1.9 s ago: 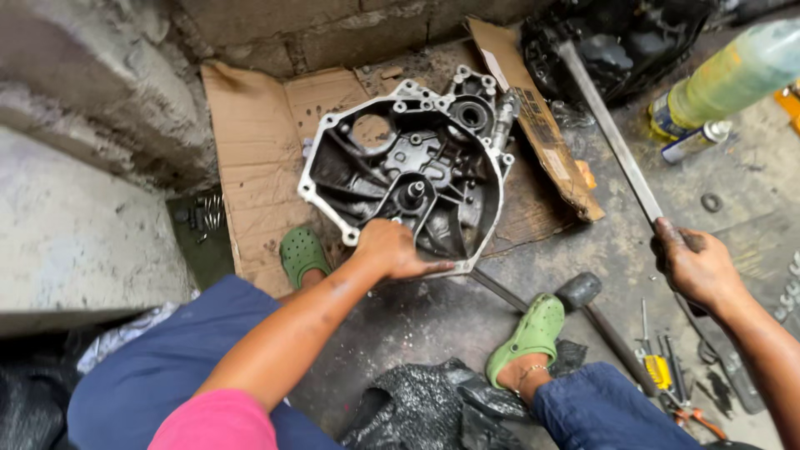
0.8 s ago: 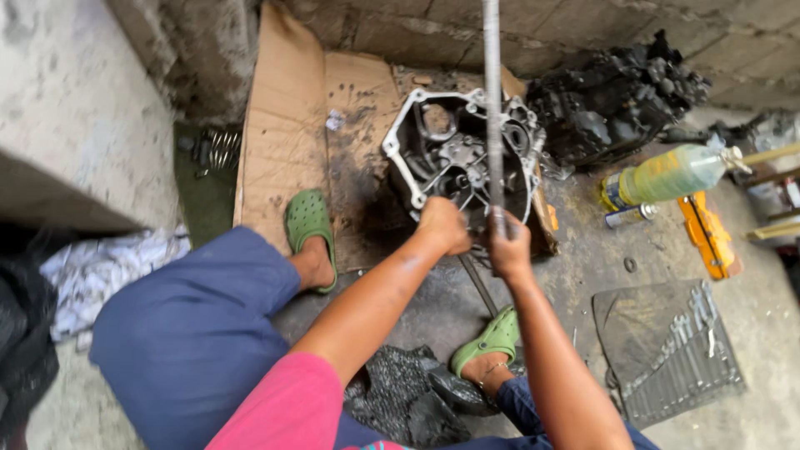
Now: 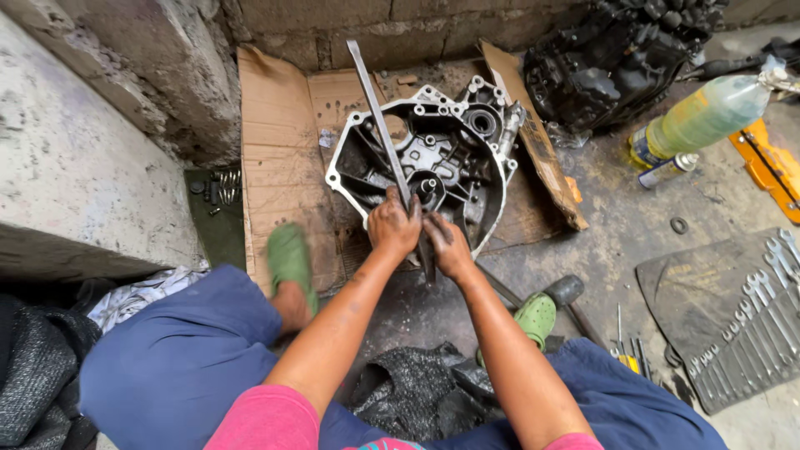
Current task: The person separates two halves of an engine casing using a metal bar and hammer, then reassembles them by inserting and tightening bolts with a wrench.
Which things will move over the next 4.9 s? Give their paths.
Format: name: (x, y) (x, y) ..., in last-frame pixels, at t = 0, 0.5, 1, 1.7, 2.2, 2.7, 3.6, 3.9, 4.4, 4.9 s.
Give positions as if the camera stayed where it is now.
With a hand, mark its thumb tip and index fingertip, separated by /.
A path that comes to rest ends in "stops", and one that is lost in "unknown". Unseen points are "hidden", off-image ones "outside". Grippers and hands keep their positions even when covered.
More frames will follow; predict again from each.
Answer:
grey metal engine casing: (422, 169) (426, 173) (428, 173) (441, 168) (443, 162) (442, 162) (446, 157) (442, 160) (437, 168) (468, 150)
flat metal pry bar: (390, 150) (372, 138) (256, 142) (327, 227) (327, 229) (336, 221) (331, 234) (332, 242) (335, 252) (368, 199)
left hand: (421, 190)/(399, 187) (395, 171)/(380, 163) (272, 186)/(279, 191) (323, 245)/(319, 246) (321, 246)/(317, 241) (334, 233)/(327, 231) (338, 242)/(314, 265) (324, 267)/(314, 274) (331, 277)/(322, 284) (356, 239)/(342, 263)
right hand: (423, 223)/(418, 220) (404, 252)/(407, 225) (406, 253)/(417, 221) (413, 229)/(410, 207) (422, 226)/(418, 203) (422, 224)/(418, 203) (426, 230)/(430, 203) (425, 247)/(423, 222) (401, 257)/(404, 238) (456, 199)/(449, 186)

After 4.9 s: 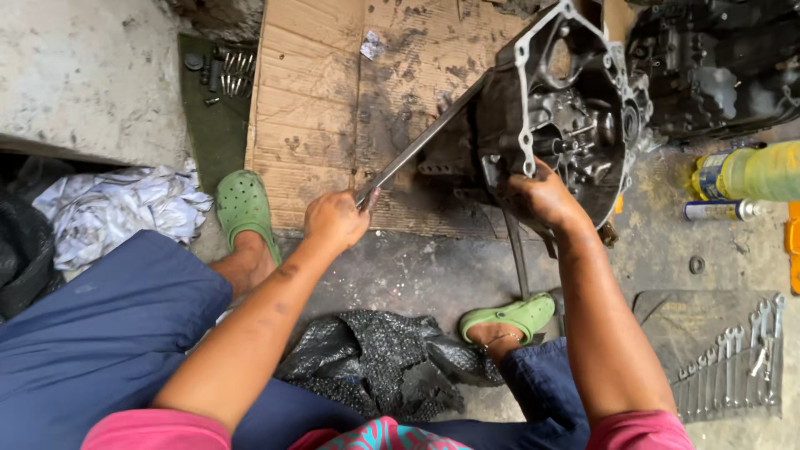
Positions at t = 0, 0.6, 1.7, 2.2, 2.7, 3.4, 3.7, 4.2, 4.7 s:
grey metal engine casing: (550, 127) (570, 164) (578, 176) (578, 175) (577, 178) (577, 169) (579, 173) (595, 172) (578, 110)
flat metal pry bar: (410, 153) (405, 153) (393, 140) stops
flat metal pry bar: (518, 254) (518, 254) (518, 254) (492, 248) (404, 208) (363, 112) (371, 131) stops
left hand: (379, 193)/(353, 211) (362, 191)/(334, 193) (400, 161)/(377, 167) (469, 231)/(477, 221) (376, 202)/(378, 202) (401, 135)/(388, 114) (553, 93)/(536, 92) (602, 88)/(581, 103) (486, 55)/(487, 65)
right hand: (509, 181)/(505, 160) (510, 172)/(504, 176) (638, 122)/(625, 127) (627, 142)/(627, 143) (628, 129)/(622, 134) (620, 143)/(616, 144) (618, 157)/(615, 157) (602, 156)/(593, 157) (544, 146)/(545, 120)

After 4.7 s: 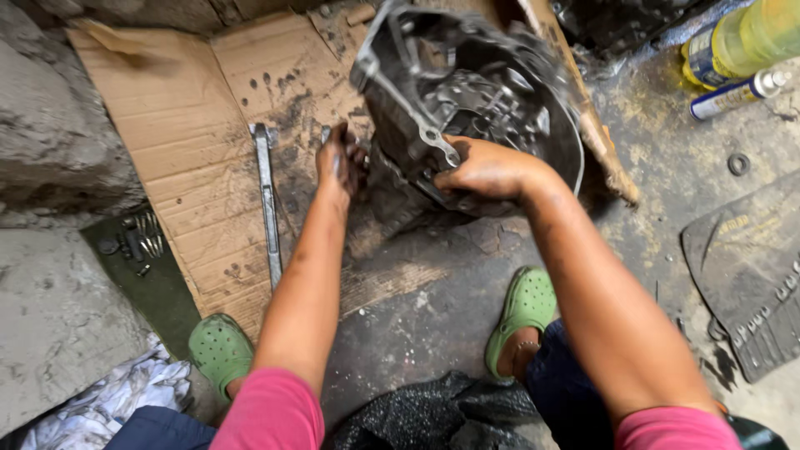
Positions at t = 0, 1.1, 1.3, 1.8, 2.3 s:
left hand: (344, 108)/(350, 117) (405, 85)/(375, 106) (390, 83)/(361, 112) (398, 75)/(377, 102) (407, 70)/(386, 95)
right hand: (436, 186)/(432, 145) (471, 116)/(498, 94) (462, 123)/(482, 98) (477, 117)/(501, 94) (485, 119)/(510, 98)

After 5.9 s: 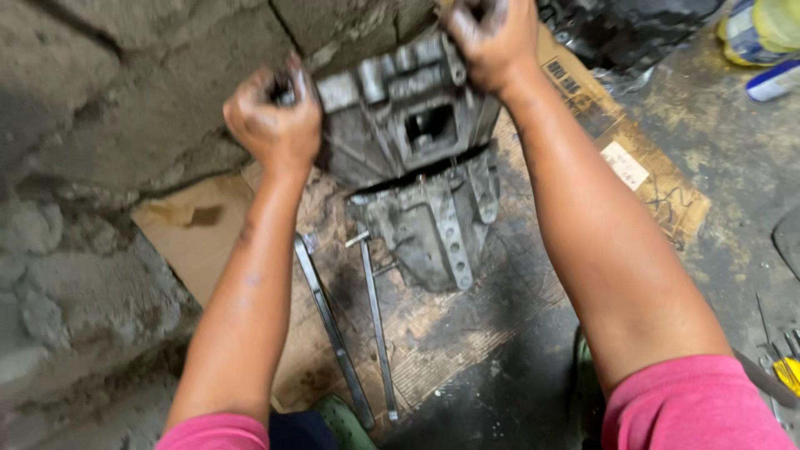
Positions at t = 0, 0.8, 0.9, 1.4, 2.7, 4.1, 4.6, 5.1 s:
grey metal engine casing: (412, 162) (429, 180) (423, 177) (399, 157) (433, 175) (383, 168) (412, 171) (425, 170)
left hand: (294, 59)/(287, 90) (355, 50)/(346, 69) (340, 51)/(332, 71) (257, 64)/(255, 90) (346, 66)/(323, 69) (240, 66)/(238, 87) (296, 69)/(288, 90) (333, 67)/(327, 90)
right hand: (452, 21)/(472, 21) (466, 103)/(513, 89) (452, 102)/(500, 89) (370, 73)/(412, 31) (488, 81)/(518, 66) unknown

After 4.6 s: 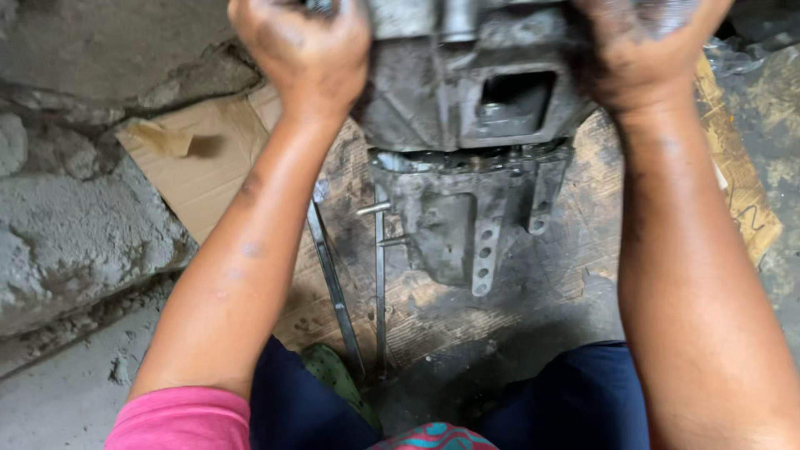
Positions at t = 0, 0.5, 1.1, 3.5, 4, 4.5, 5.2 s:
grey metal engine casing: (469, 138) (489, 144) (508, 131) (425, 129) (461, 157) (521, 160) (531, 152)
left hand: outside outside/(380, 6) outside/(314, 49) outside outside (374, 80)/(352, 131) (367, 60)/(344, 117)
right hand: (596, 6)/outside (633, 20)/outside (592, 98)/(608, 94) (526, 9)/outside (544, 92)/(566, 90) (563, 202)/(630, 176) (594, 182)/(628, 164)

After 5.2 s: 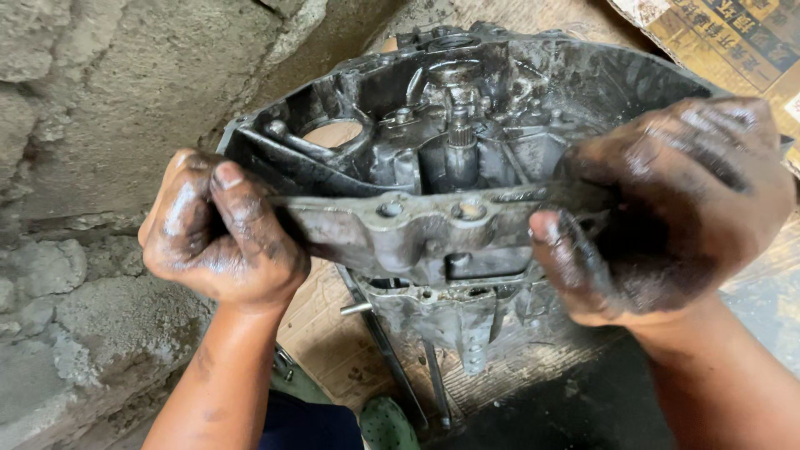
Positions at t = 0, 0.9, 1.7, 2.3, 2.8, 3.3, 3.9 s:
grey metal engine casing: (450, 200) (460, 196) (473, 185) (483, 178) (534, 186) (486, 184) (465, 201)
left hand: (222, 158)/(243, 210) (266, 79)/(254, 134) (285, 106)/(277, 149) (278, 91)/(281, 145) (379, 115)/(367, 157) (243, 143)/(252, 192) (210, 180)/(228, 214)
right hand: (548, 218)/(597, 181) (505, 302)/(564, 266) (575, 299)/(590, 274) (574, 322)/(584, 273) (617, 331)/(601, 276) (556, 335)/(558, 290) (532, 343)/(557, 305)

